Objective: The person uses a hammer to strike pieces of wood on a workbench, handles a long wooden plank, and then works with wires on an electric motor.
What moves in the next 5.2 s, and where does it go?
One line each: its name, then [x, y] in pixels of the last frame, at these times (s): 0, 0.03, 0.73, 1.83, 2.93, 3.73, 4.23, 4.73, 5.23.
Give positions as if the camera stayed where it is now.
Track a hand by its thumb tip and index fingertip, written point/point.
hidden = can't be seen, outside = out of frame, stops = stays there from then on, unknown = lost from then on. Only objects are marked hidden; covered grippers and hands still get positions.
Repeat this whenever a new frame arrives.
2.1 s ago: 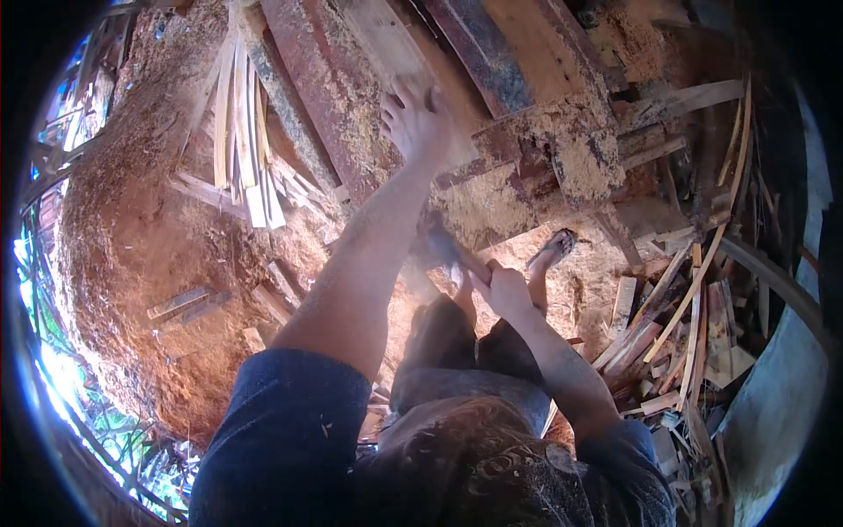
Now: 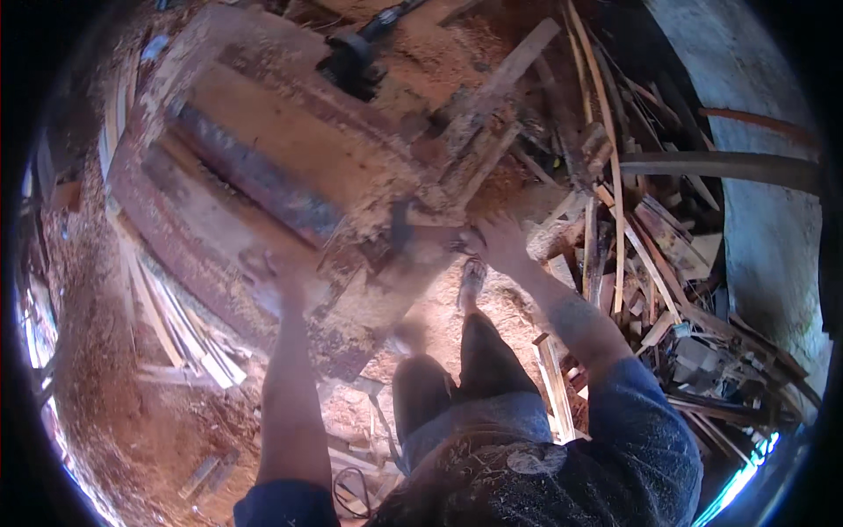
hammer with grey grip: [429, 237] [435, 234] [449, 232] stops
flat metal file: hidden hidden [539, 122] [211, 149] [209, 154] [464, 27] [541, 136] [542, 133] hidden
left hand: [273, 247]/[242, 254] [272, 248]/[242, 255] [258, 265]/[234, 265] [276, 243]/[242, 250] [276, 243]/[243, 249] [271, 252]/[240, 254] [260, 259]/[231, 258] [280, 244]/[247, 241] [289, 302]/[285, 287]
right hand: [473, 237]/[481, 221] [477, 229]/[485, 212] [555, 147]/[555, 140] [184, 156]/[179, 149] [185, 158]/[185, 150] [481, 43]/[491, 35] [553, 155]/[561, 154] [550, 311]/[567, 294] [501, 357]/[502, 343]

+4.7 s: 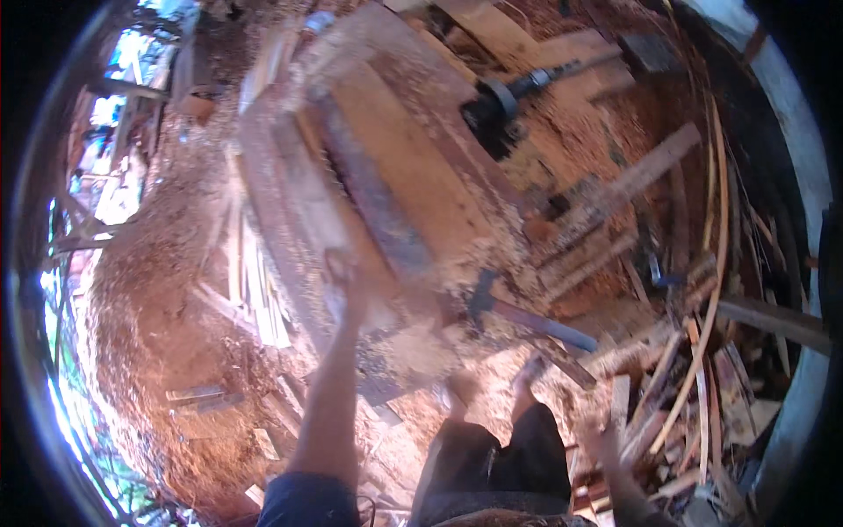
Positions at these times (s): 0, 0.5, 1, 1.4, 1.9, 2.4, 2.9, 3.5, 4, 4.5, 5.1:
hammer with grey grip: [523, 318] [523, 318] [523, 318] [523, 318] [523, 318] [523, 318] [523, 318] [602, 339] [663, 286] [655, 291] [655, 291]
left hand: [357, 263]/[328, 247] [344, 317]/[348, 301] outside outside [336, 468]/[336, 451] [400, 472]/[402, 463] [405, 419]/[406, 416] [588, 346]/[597, 335] [626, 319]/[636, 297] [437, 211]/[430, 201] [440, 188]/[426, 179]
right hand: [585, 425]/[610, 414] [520, 448]/[528, 436] [544, 416]/[548, 415] [509, 419]/[510, 416] [476, 472]/[497, 453] [519, 468]/[527, 469] [539, 445]/[544, 447] [620, 391]/[653, 364] [664, 322]/[672, 320] [658, 352]/[655, 357] [605, 325]/[608, 324]

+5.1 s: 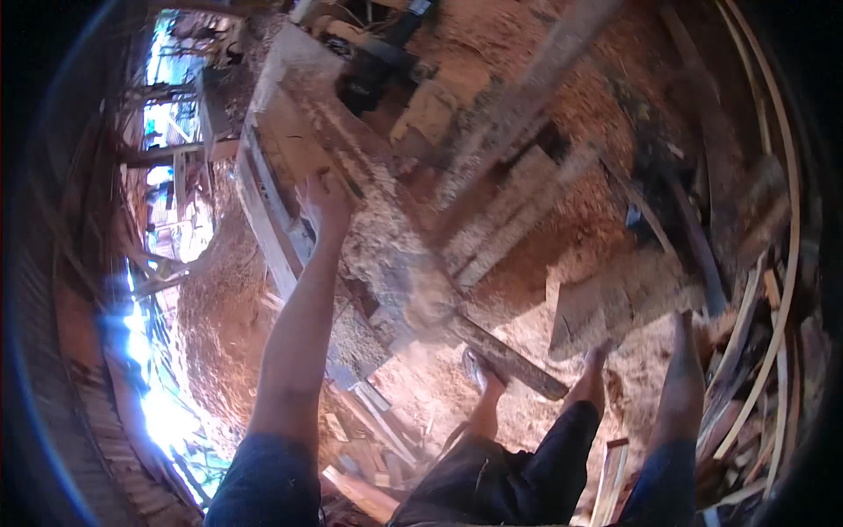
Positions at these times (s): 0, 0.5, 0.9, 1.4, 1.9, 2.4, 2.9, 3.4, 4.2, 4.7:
left hand: [331, 176]/[323, 172] [327, 146]/[323, 131] [344, 152]/[336, 136] [353, 165]/[338, 142] [339, 155]/[332, 136] [345, 158]/[340, 143] [343, 158]/[335, 142] [337, 155]/[329, 137] [339, 158]/[332, 141] [334, 139]/[323, 129]
right hand: [653, 284]/[659, 281] [623, 416]/[630, 409] outside [313, 14]/[315, 7] outside outside [344, 17]/[349, 15] [341, 21]/[345, 20] [334, 29]/[339, 28] outside

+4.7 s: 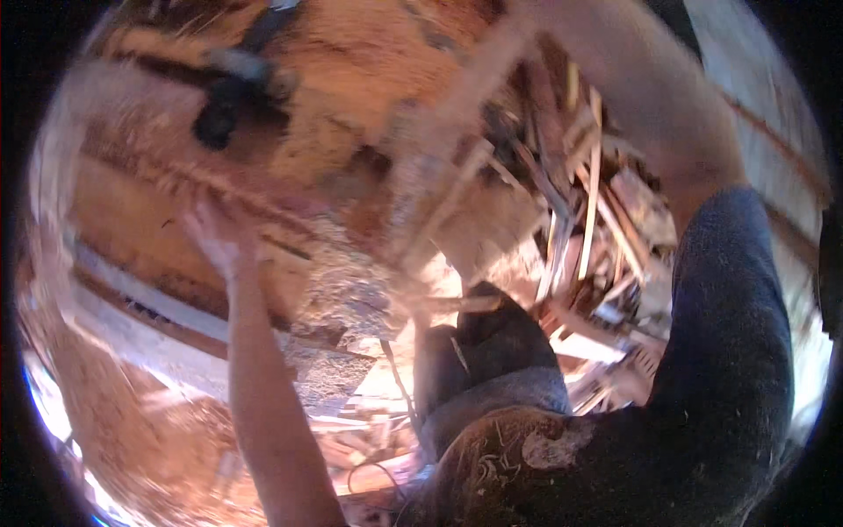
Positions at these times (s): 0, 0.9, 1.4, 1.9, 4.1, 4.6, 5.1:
left hand: [224, 195]/[199, 187] [428, 422]/[425, 415] [412, 446]/[411, 446] [341, 475]/[340, 472] unknown
right hand: [356, 20]/[382, 20] [495, 250]/[499, 248] [474, 338]/[476, 332] [340, 450]/[341, 442] unknown

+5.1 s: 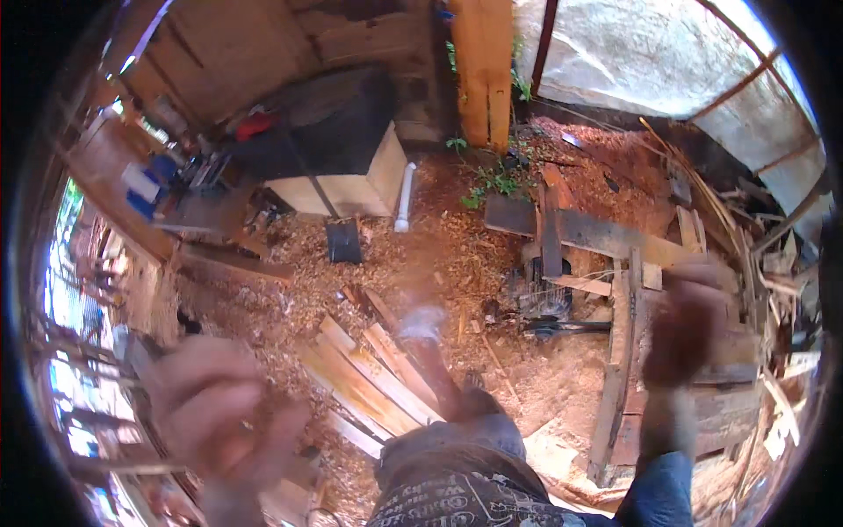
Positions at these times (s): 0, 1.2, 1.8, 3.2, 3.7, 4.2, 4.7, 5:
left hand: [297, 406]/[245, 391] [358, 305]/[354, 306] [469, 312]/[467, 313] [499, 300]/[495, 301] [498, 303]/[495, 301] [496, 302]/[493, 298] [472, 313]/[466, 309] [476, 311]/[473, 311]
right hand: [647, 306]/[656, 296] [464, 355]/[461, 361] [504, 341]/[505, 342] [504, 337]/[504, 340] [513, 323]/[516, 325] [511, 324]/[513, 327] [431, 403]/[426, 408] [469, 383]/[463, 388]

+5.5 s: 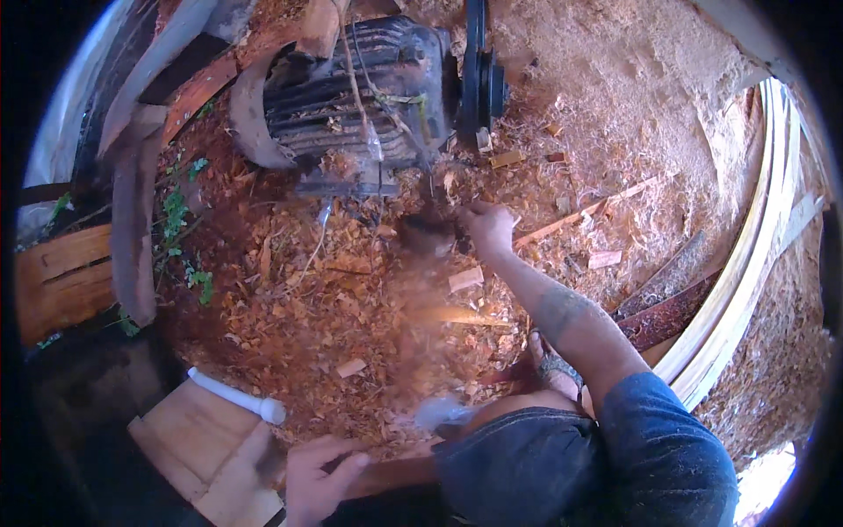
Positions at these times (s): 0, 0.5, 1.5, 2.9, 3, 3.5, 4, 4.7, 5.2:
black motor capacitor with leads: [425, 236] [425, 236] [425, 236] [425, 236] [425, 236] [425, 236] [425, 236] [425, 236] [447, 228]
thin black electrical wire: [433, 187] [432, 189] [431, 188] [434, 182] [435, 182] [429, 186] [429, 186] [455, 166] [429, 180]
left hand: [372, 463]/[370, 449] [356, 441]/[351, 429] [363, 448]/[356, 430] [366, 438]/[356, 418] [367, 439]/[357, 417] [366, 442]/[357, 416] [367, 446]/[360, 425] [416, 431]/[404, 421] [393, 374]/[388, 367]
right hand: [463, 213]/[467, 211] [456, 211]/[461, 208] [446, 212]/[453, 211] [452, 209]/[459, 207] [454, 208]/[461, 206] [464, 231]/[471, 226] [416, 259]/[425, 258] [489, 187]/[492, 183] [443, 268]/[447, 263]

